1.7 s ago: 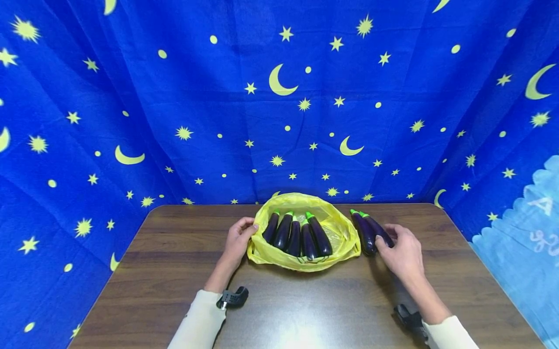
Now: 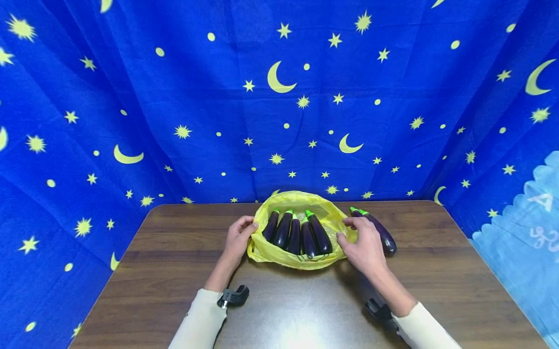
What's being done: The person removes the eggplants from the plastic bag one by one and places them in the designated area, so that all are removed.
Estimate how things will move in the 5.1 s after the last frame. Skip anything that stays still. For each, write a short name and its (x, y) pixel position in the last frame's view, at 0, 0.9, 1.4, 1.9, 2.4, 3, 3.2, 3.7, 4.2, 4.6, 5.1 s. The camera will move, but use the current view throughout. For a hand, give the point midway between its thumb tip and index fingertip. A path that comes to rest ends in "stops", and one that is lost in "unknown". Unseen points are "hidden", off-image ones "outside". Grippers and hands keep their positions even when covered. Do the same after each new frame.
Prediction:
purple eggplant with green stem: (320, 234) (320, 234) (320, 234) (317, 231) (318, 231) (318, 229) (318, 228) (318, 226) (321, 225) (324, 222) (330, 218)
right hand: (340, 229) (324, 228) (322, 231) (319, 234) (319, 236) (320, 235) (321, 234) (320, 232) (323, 230) (327, 228) (333, 225)

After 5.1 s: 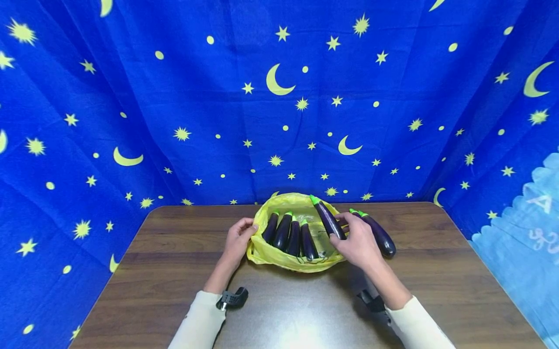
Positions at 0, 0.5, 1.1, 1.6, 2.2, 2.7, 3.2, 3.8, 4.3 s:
purple eggplant with green stem: (329, 220) (336, 217) (345, 214) (354, 212) (363, 211) (370, 212) (375, 212) (382, 216) (386, 218)
right hand: (332, 227) (340, 223) (349, 221) (359, 218) (369, 218) (374, 218) (380, 218) (388, 222) (393, 225)

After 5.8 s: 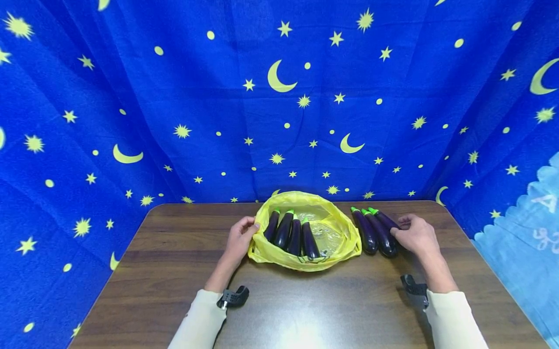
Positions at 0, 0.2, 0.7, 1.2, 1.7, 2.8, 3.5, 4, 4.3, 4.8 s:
right hand: (395, 226) (394, 223) (385, 218) (375, 217) (364, 218) (333, 229) (309, 237) (306, 241) stops

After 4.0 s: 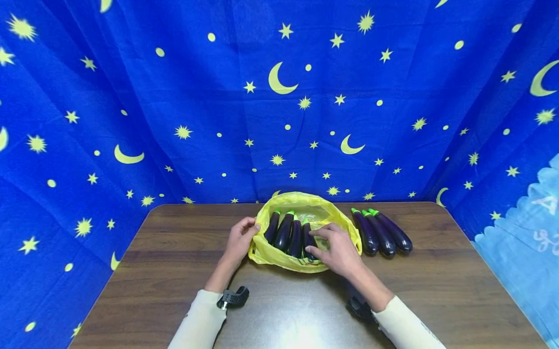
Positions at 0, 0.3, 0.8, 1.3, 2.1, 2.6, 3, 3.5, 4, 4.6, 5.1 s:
purple eggplant with pale green stem: (309, 238) (309, 239) (311, 239) (314, 238) (318, 233) (323, 229) (330, 226) (340, 223) (349, 220) (357, 220) (366, 222)
right hand: (306, 242) (306, 244) (309, 244) (315, 243) (321, 239) (327, 236) (335, 233) (345, 229) (356, 225) (363, 227) (373, 228)

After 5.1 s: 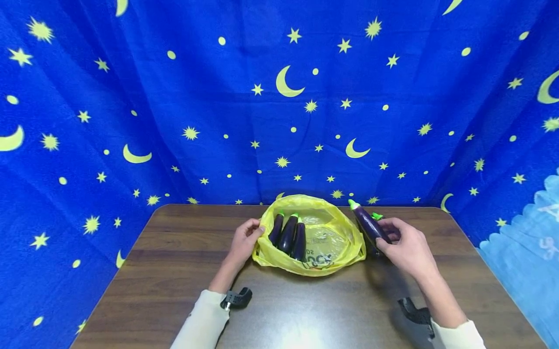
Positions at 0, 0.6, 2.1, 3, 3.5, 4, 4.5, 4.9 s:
purple eggplant with pale green stem: (370, 226) (382, 222) (400, 218) (407, 222) (407, 226) stops
right hand: (377, 232) (389, 227) (409, 223) (422, 225) (423, 230) (423, 233) stops

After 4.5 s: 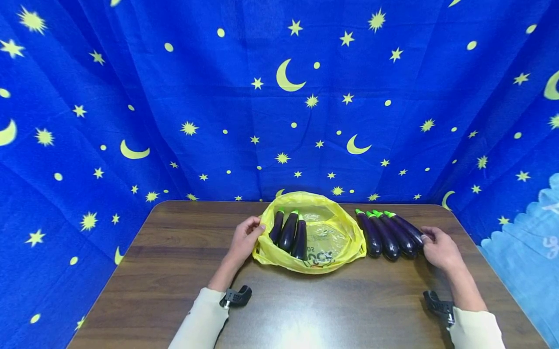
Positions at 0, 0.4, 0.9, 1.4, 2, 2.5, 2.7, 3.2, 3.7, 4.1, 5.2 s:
right hand: (424, 232) (420, 231) (422, 232) (421, 235) (421, 234) (417, 228) (413, 226) (399, 222) (391, 221) (377, 222) (326, 233)

